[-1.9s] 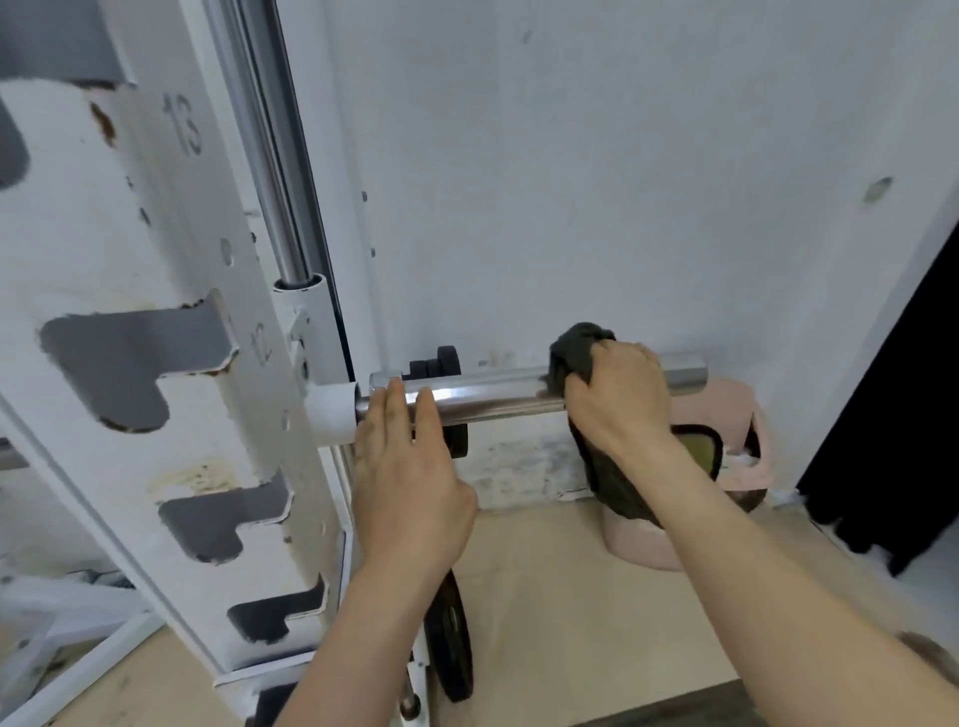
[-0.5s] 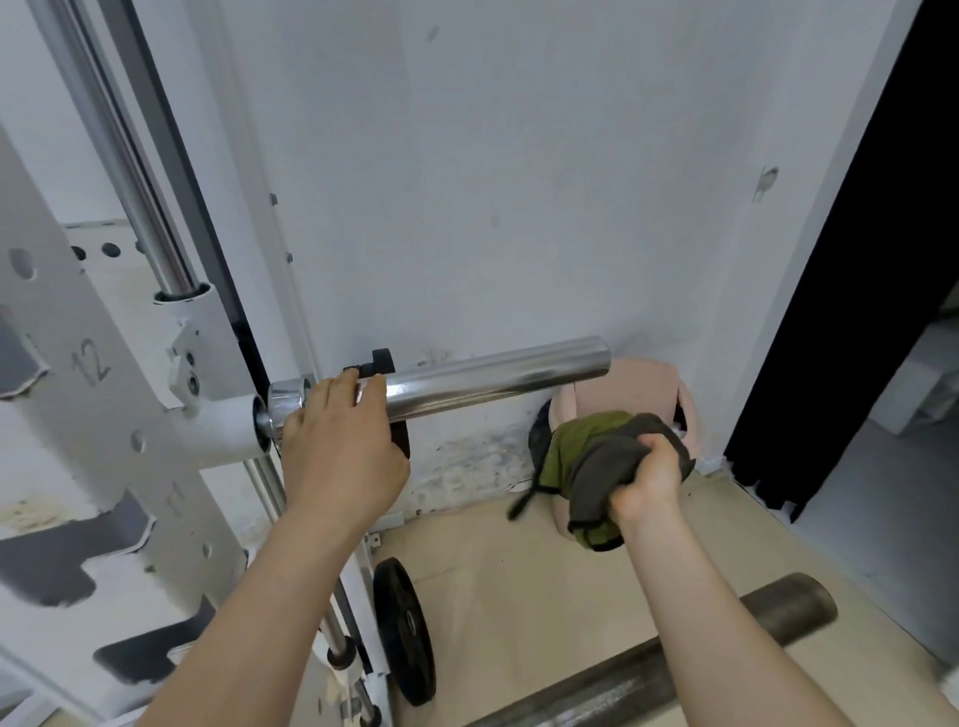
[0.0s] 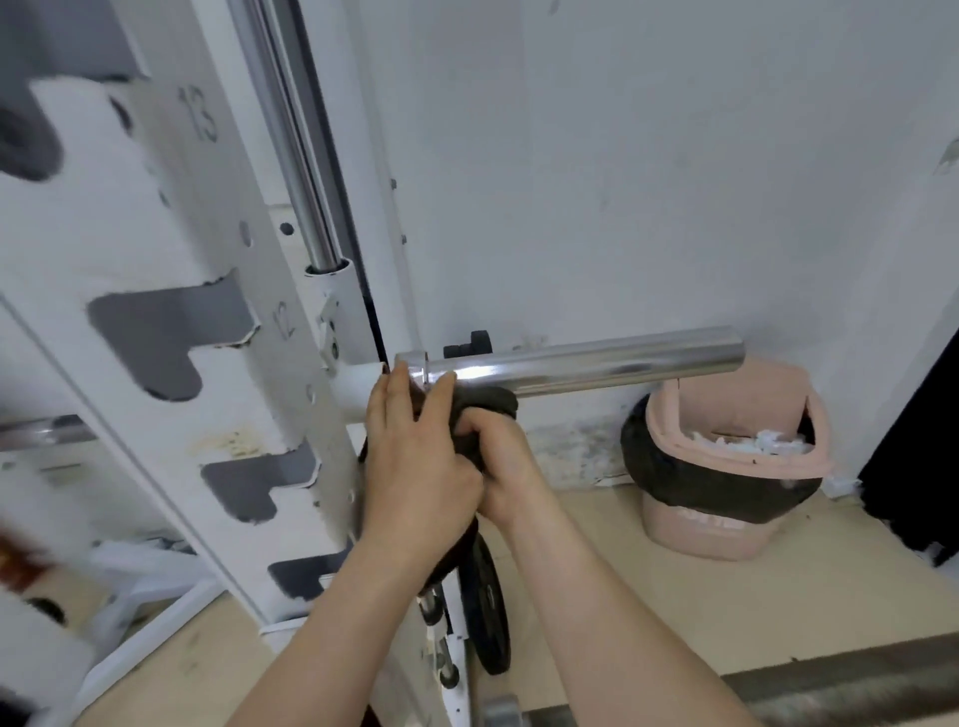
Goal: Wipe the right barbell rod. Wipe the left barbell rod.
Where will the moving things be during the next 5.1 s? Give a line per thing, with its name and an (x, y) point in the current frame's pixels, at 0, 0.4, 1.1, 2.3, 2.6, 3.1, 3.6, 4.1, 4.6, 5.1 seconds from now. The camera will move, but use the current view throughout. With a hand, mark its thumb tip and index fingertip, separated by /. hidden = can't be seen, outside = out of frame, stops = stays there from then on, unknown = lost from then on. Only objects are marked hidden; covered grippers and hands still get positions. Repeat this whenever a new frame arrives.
grey and green towel: (474, 427) (495, 490) hidden outside outside outside hidden outside outside outside
left hand: (443, 447)/(445, 360) (522, 560)/(471, 437) unknown
right hand: (447, 438)/(432, 419) (478, 449)/(452, 432) unknown

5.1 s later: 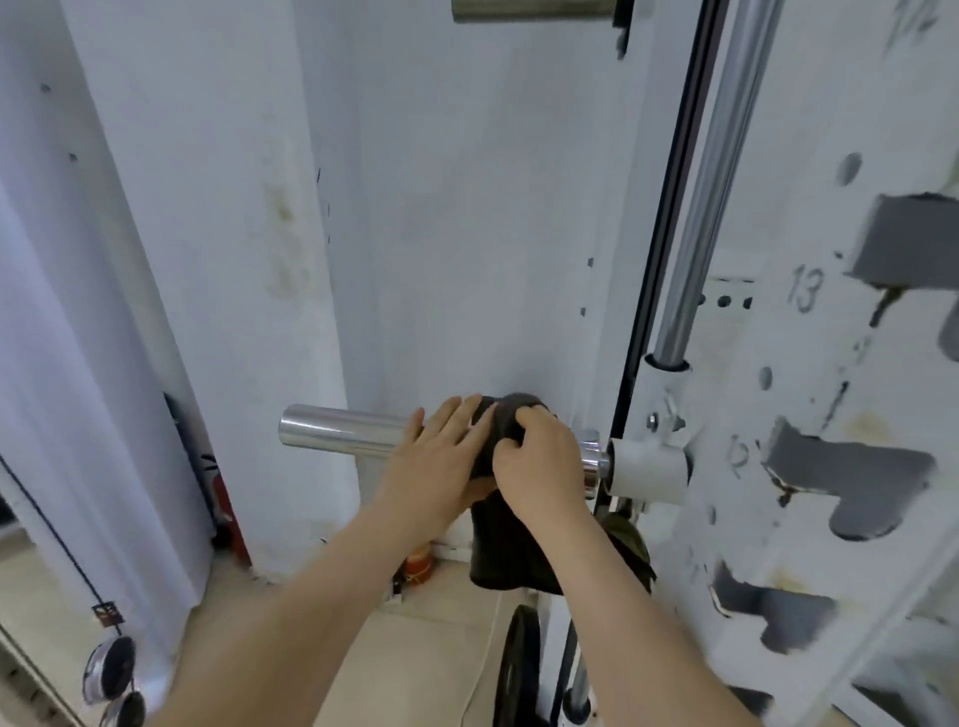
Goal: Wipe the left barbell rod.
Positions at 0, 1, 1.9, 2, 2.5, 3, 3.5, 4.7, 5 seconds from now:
grey and green towel: (512, 487) (357, 481) (367, 480) (382, 495) (350, 472) (174, 335) (369, 463) (289, 446) (337, 479)
left hand: (494, 472)/(491, 399) (344, 384)/(340, 413) (343, 390)/(339, 389) (358, 389)/(346, 383) (292, 450)/(323, 396) (108, 277)/(122, 251) (318, 413)/(362, 405) (274, 364)/(302, 328) (364, 463)/(384, 407)
right hand: (510, 437)/(500, 434) (561, 491)/(579, 415) (476, 468)/(482, 434) (471, 452)/(475, 436) (493, 400)/(493, 415) (492, 405)/(494, 424) (490, 402)/(491, 415) (489, 402)/(493, 425) (495, 378)/(493, 391)

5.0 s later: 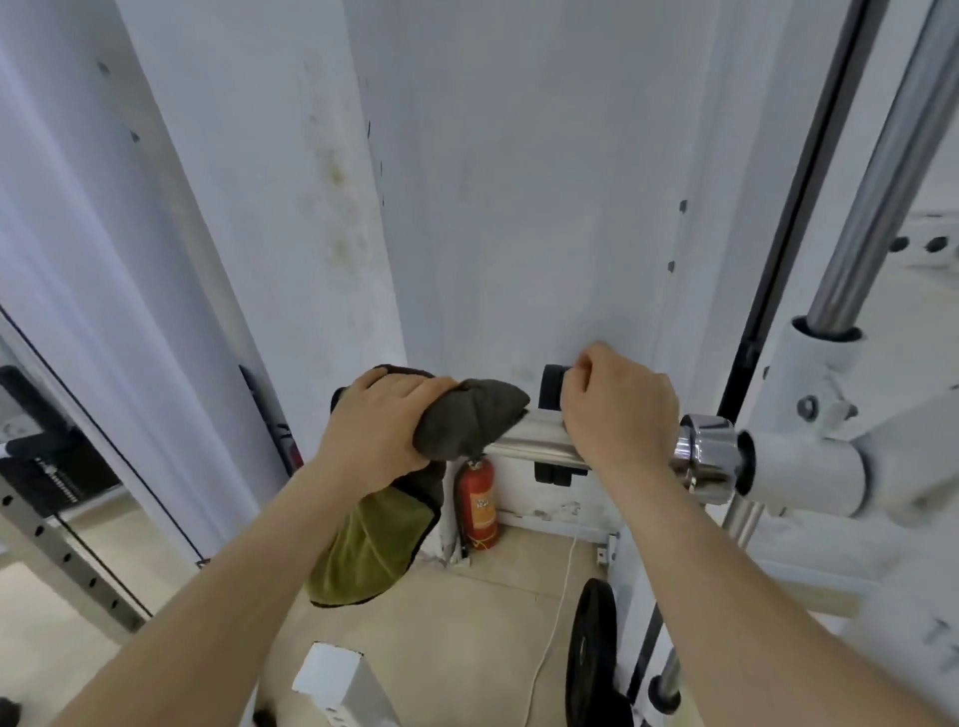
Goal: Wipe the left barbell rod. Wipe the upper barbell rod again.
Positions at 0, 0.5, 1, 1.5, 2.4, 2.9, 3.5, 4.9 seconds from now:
grey and green towel: (408, 472) (626, 501) (424, 481) (746, 463) (674, 514) (660, 631) hidden outside
left hand: (436, 454)/(455, 390) (655, 476)/(650, 429) (466, 457)/(464, 403) (787, 506)/(801, 444) (648, 431)/(659, 398) (686, 595)/(687, 517) unknown
right hand: (590, 356)/(585, 371) (646, 578)/(664, 555) (658, 556)/(664, 525) (715, 563)/(714, 527) (658, 630)/(738, 530) outside/(621, 622) unknown

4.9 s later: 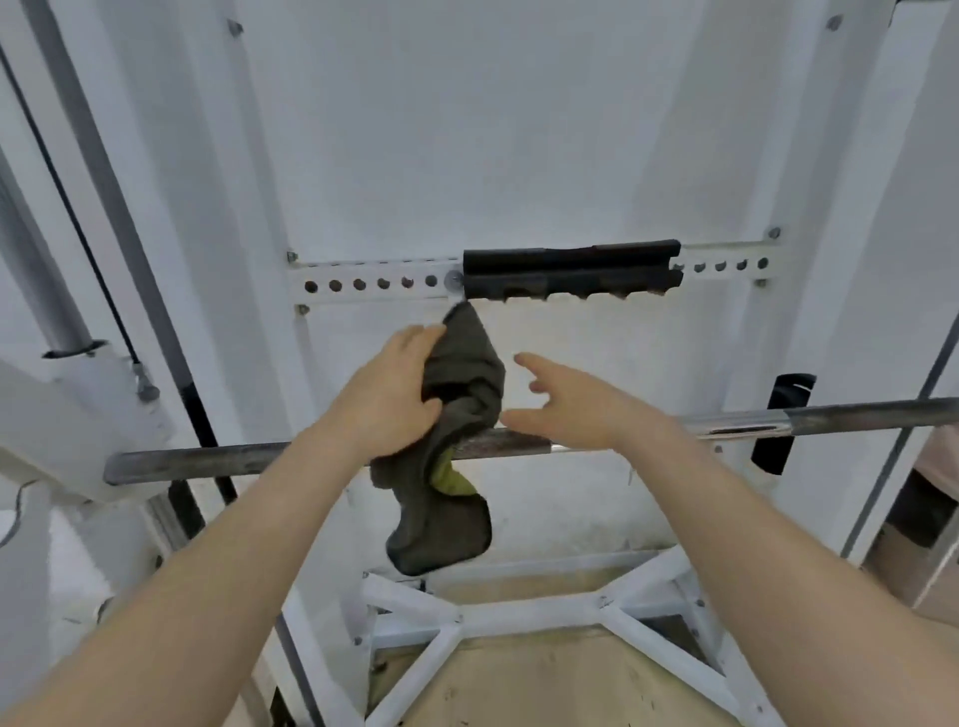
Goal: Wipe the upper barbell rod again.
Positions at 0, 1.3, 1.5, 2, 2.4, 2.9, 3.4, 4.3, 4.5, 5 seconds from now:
grey and green towel: (447, 435) (470, 566) (467, 495) (381, 536) (456, 493) (312, 514) (210, 549) (215, 512) (346, 513) (270, 541)
left hand: (443, 396)/(455, 333) (484, 440)/(469, 438) (541, 452)/(526, 447) (396, 467)/(388, 458) (488, 452)/(481, 447) (367, 442)/(349, 457) (256, 467)/(235, 477) (328, 453)/(311, 453) (438, 448)/(438, 446) (153, 535)/(170, 452)
right hand: (493, 421)/(503, 363) (570, 440)/(587, 437) (578, 440)/(594, 442) (574, 440)/(585, 435) (576, 441)/(591, 440) (468, 457)/(471, 444) (450, 446)/(465, 446) (453, 448)/(463, 444) (460, 459)/(459, 443) (252, 469)/(272, 455)

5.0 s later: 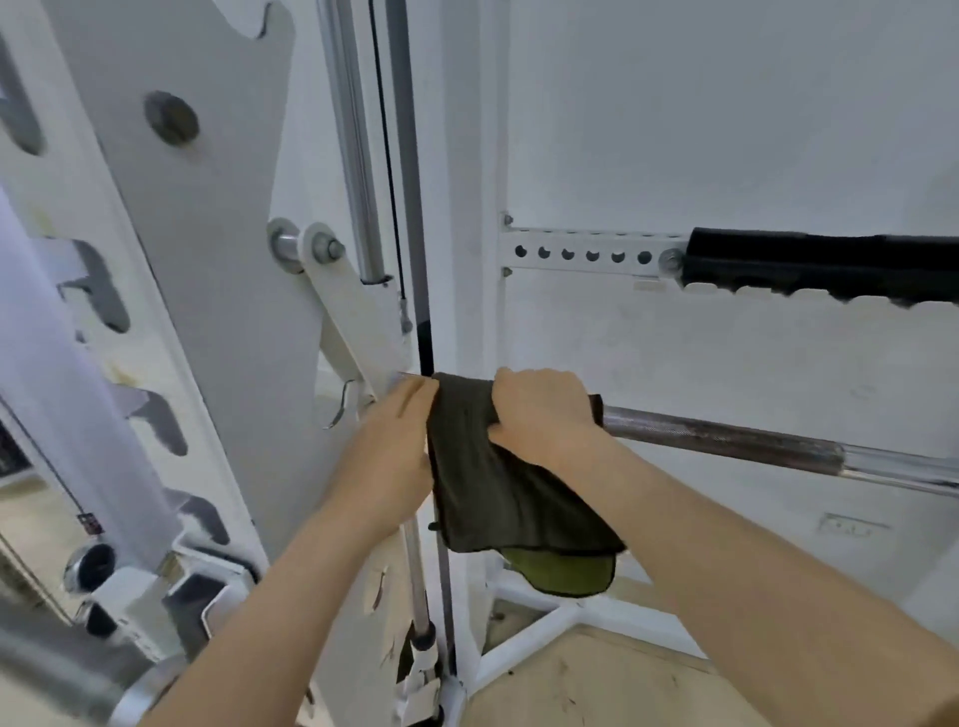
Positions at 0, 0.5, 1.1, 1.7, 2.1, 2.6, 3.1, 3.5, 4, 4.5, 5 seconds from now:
grey and green towel: (502, 480) (508, 496) (575, 508) (914, 552) outside outside outside outside outside outside outside
left hand: (419, 447)/(437, 380) (486, 433)/(475, 366) (508, 427)/(514, 414) (834, 486)/(854, 472) outside outside outside outside outside outside outside
right hand: (493, 411)/(509, 403) (554, 416)/(558, 405) (577, 447)/(595, 438) (947, 481)/outside outside outside outside outside outside outside outside

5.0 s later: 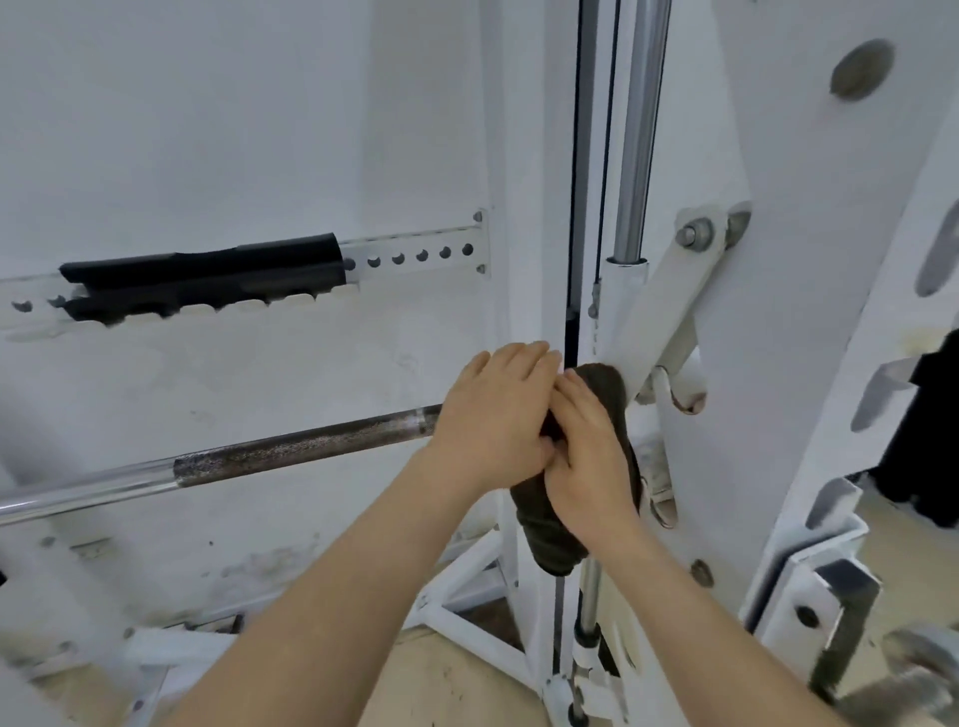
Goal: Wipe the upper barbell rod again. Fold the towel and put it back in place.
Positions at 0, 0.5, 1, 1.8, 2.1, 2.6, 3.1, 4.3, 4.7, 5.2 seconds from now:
grey and green towel: (566, 457) (558, 470) (477, 453) (394, 486) (263, 525) (361, 494) (578, 465) outside hidden hidden
left hand: (550, 428)/(554, 352) (601, 422)/(578, 411) (436, 412)/(417, 416) (365, 451)/(359, 439) (218, 466)/(194, 459) (285, 449)/(286, 446) (559, 383)/(564, 377) outside unknown
right hand: (557, 428)/(534, 381) (563, 496)/(585, 439) (530, 411)/(525, 413) (403, 431)/(405, 414) (317, 485)/(292, 424) (528, 467)/(555, 427) (573, 450)/(583, 410) outside unknown

